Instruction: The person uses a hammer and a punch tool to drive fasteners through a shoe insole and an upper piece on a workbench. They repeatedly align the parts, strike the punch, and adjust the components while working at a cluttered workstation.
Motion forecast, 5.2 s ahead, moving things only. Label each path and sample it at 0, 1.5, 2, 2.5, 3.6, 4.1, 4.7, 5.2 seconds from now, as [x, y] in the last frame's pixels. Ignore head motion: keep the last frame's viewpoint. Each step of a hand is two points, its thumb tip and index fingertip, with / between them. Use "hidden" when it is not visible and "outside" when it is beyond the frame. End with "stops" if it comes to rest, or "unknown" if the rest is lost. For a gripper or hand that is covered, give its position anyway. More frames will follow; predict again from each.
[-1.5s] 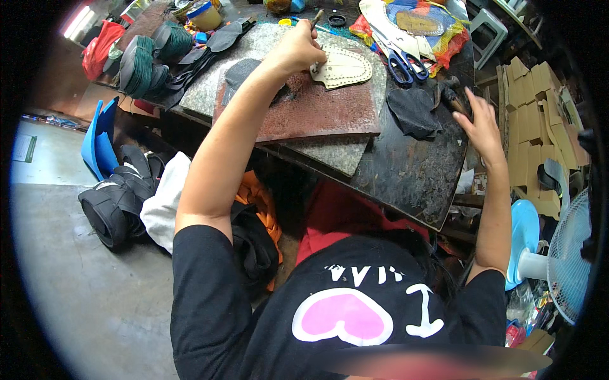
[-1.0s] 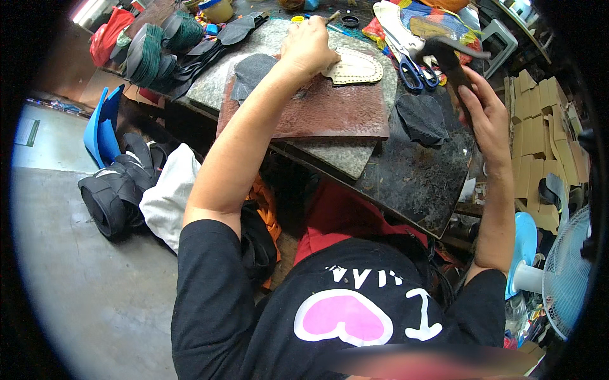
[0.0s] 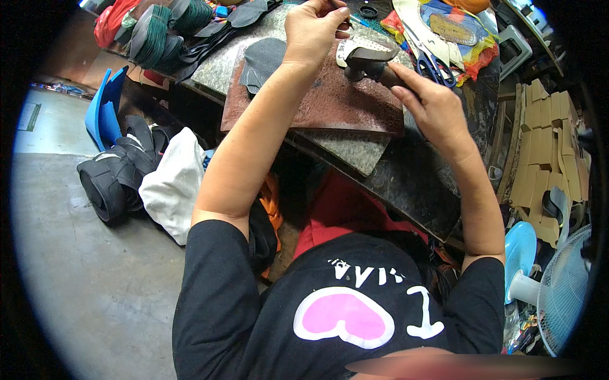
claw hammer: [387, 76] [408, 66] [412, 19] [409, 55] [419, 62] [482, 8] [416, 59] [433, 27]
metal punch tool: [339, 13] [349, 18] [364, 25] [337, 22] [339, 22] [362, 21] [343, 14] [359, 19]
left hand: [343, 10]/[346, 9] [355, 26]/[351, 22] [367, 31]/[362, 24] [344, 17]/[344, 18] [346, 24]/[345, 23] [363, 27]/[360, 24] [349, 19]/[351, 21] [363, 27]/[360, 21]
right hand: [396, 86]/[392, 62] [413, 79]/[414, 61] [416, 26]/[416, 9] [416, 64]/[417, 49] [423, 72]/[426, 58] [442, 25]/[437, 7] [418, 70]/[422, 53] [443, 41]/[441, 25]

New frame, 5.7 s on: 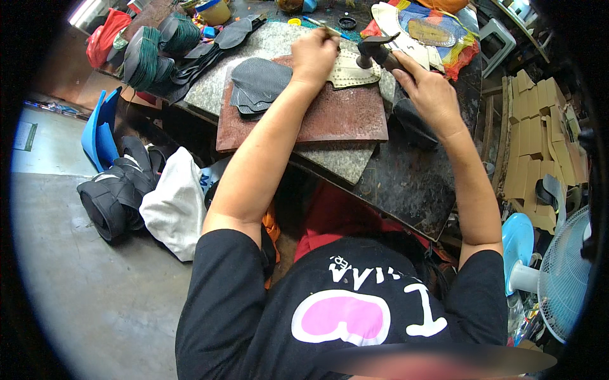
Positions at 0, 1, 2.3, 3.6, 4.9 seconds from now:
claw hammer: [391, 62] [405, 45] [394, 63] [396, 63] [434, 23]
metal punch tool: [328, 33] [342, 33] [328, 34] [339, 35] [354, 34]
left hand: [336, 37]/[333, 37] [346, 42]/[343, 37] [336, 33]/[340, 35] [347, 39]/[348, 40] [361, 44]/[357, 38]
right hand: [396, 71]/[395, 53] [406, 57]/[406, 42] [398, 71]/[400, 53] [402, 74]/[404, 58] [439, 37]/[439, 10]

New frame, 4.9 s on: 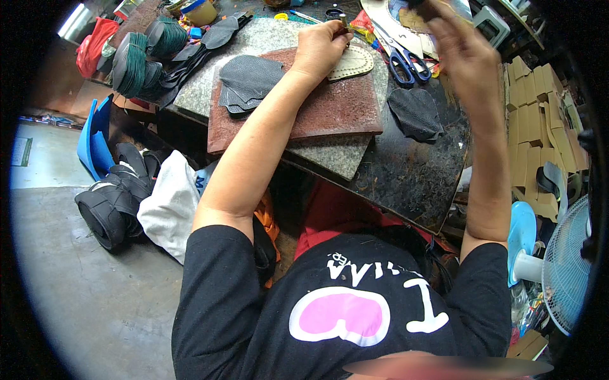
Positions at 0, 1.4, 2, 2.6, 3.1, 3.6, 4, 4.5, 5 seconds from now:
claw hammer: [425, 9] [402, 54] [459, 16] [391, 59] [393, 59] [400, 40] [388, 24] [379, 52] [389, 27]
metal punch tool: [344, 26] [349, 27] [356, 25] [311, 11] [301, 27] [314, 28] [328, 32] [312, 35] [335, 29]
left hand: [351, 35]/[346, 30] [354, 34]/[349, 28] [362, 36]/[357, 27] [325, 12]/[328, 13] [313, 28]/[312, 27] [322, 34]/[317, 30] [326, 38]/[326, 33] [319, 33]/[318, 32] [335, 35]/[329, 29]
right hand: [432, 24]/outside [406, 64]/[408, 43] [461, 32]/[453, 5] [395, 69]/[397, 51] [398, 67]/[399, 49] [407, 48]/[405, 28] [393, 34]/[395, 17] [381, 59]/[382, 42] [392, 38]/[394, 17]

